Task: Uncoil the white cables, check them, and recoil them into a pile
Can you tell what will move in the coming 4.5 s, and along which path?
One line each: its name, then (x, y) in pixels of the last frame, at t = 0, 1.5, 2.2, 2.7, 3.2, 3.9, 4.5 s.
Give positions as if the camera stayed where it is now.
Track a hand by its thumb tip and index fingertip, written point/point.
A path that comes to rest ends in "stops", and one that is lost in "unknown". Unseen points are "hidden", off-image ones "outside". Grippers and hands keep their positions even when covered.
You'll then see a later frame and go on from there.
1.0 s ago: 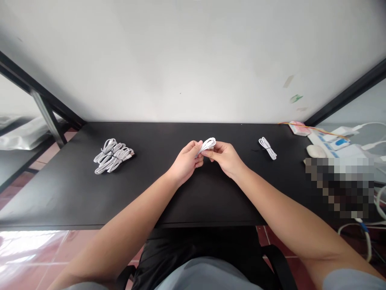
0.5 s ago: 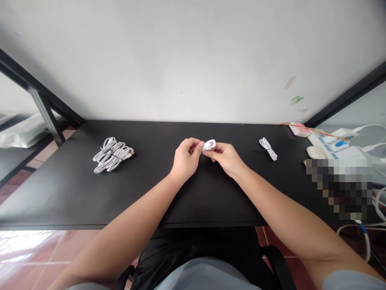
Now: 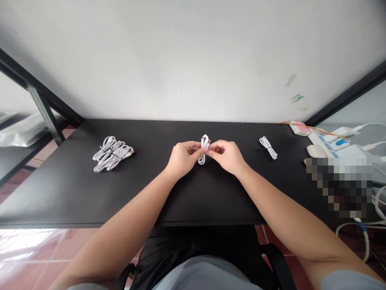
coiled white cable: (204, 149) (199, 150) (201, 151) (202, 151) (202, 154) stops
left hand: (209, 150)/(208, 146) (203, 143)/(202, 147) (206, 146)/(205, 150) (207, 147)/(205, 150) (206, 150)/(208, 148) (206, 163)/(203, 155) (206, 160)/(204, 157)

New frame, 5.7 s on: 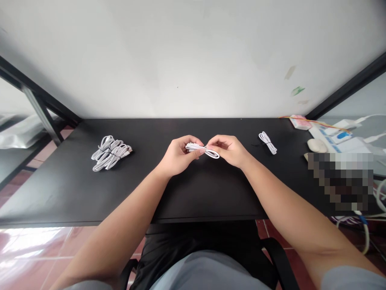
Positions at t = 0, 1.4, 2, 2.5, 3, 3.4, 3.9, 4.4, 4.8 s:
coiled white cable: (203, 150) (201, 149) (203, 148) (202, 149) (200, 148) (201, 147) (205, 147) (197, 142) (200, 144)
left hand: (206, 151)/(203, 148) (204, 148)/(198, 142) (205, 150)/(196, 142) (207, 151)/(198, 143) (209, 151)/(200, 144) (209, 150)/(201, 144) (208, 153)/(212, 151) (204, 146)/(195, 138) (205, 145)/(197, 138)
right hand: (207, 148)/(208, 150) (205, 148)/(205, 147) (206, 145)/(208, 149) (209, 150)/(206, 150) (211, 148)/(208, 150) (211, 146)/(209, 149) (208, 145)/(210, 151) (211, 144)/(208, 140) (205, 149)/(202, 145)

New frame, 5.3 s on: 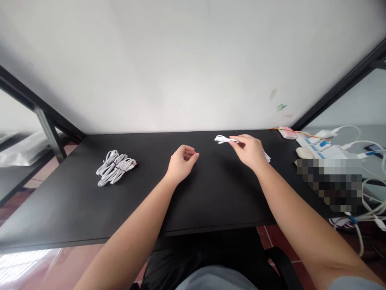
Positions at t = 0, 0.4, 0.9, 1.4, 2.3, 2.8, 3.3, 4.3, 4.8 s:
coiled white cable: (227, 139) (260, 149) (265, 153) stops
coiled white cable: (113, 170) (113, 170) (113, 170) (113, 170) (113, 170) (113, 170) (119, 171) (166, 159) (165, 158)
left hand: (198, 154)/(193, 152) (195, 155)/(193, 156) (193, 155)/(192, 157) (194, 155)/(192, 158) (195, 158)/(193, 160) (123, 173)/(109, 166) (125, 177)/(123, 172) (165, 163)/(164, 163) (165, 163)/(163, 163)
right hand: (230, 143)/(228, 139) (265, 152)/(261, 146) (262, 161)/(261, 152) (219, 153)/(214, 151) (207, 154)/(203, 150) (207, 153)/(203, 150) (204, 159)/(200, 150) stops

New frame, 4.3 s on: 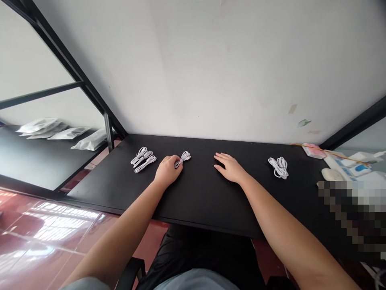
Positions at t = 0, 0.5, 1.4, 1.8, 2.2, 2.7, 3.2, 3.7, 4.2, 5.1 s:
coiled white cable: (182, 160) (181, 159) (200, 158) (208, 161) stops
black twist tie: (182, 160) (181, 160) (199, 158) (208, 160) stops
left hand: (181, 163)/(180, 162) (180, 162)/(179, 163) (197, 161)/(197, 161) (206, 163)/(206, 163) (206, 163)/(205, 162) (206, 162)/(205, 162) (206, 156)/(208, 155) (206, 157)/(207, 159) (208, 159)/(207, 158) (207, 157)/(204, 157)

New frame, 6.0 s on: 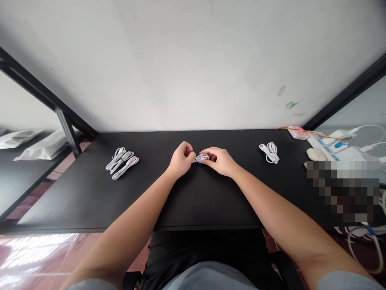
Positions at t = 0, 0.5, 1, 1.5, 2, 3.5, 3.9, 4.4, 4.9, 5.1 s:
left hand: (194, 155)/(191, 153) (194, 153)/(189, 154) (196, 150)/(190, 154) (194, 148)/(190, 151) (195, 147)/(192, 151) (197, 154)/(194, 156) (193, 152)/(193, 158) (194, 147)/(196, 156) (196, 152)/(193, 152) (194, 152)/(192, 153)

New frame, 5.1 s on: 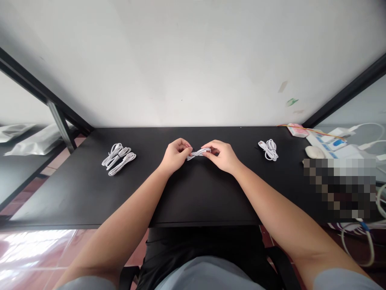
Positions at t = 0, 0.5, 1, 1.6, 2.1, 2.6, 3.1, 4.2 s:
coiled white cable: (198, 153) (199, 153) (198, 153) (206, 142) (202, 146) (202, 157) (200, 154) (201, 154)
black twist tie: (195, 153) (195, 153) (196, 153) (187, 144) (192, 143) (198, 142) hidden hidden
left hand: (193, 148)/(190, 149) (196, 147)/(192, 148) (193, 145)/(190, 148) (186, 141)/(184, 142) (189, 142)/(193, 142) (206, 161)/(203, 155) (202, 153)/(199, 150) (202, 154)/(199, 153)
right hand: (203, 153)/(201, 150) (204, 153)/(201, 150) (203, 153)/(202, 150) (212, 142)/(212, 138) (208, 147)/(209, 141) (203, 152)/(204, 146) (202, 152)/(199, 154) (202, 153)/(205, 154)

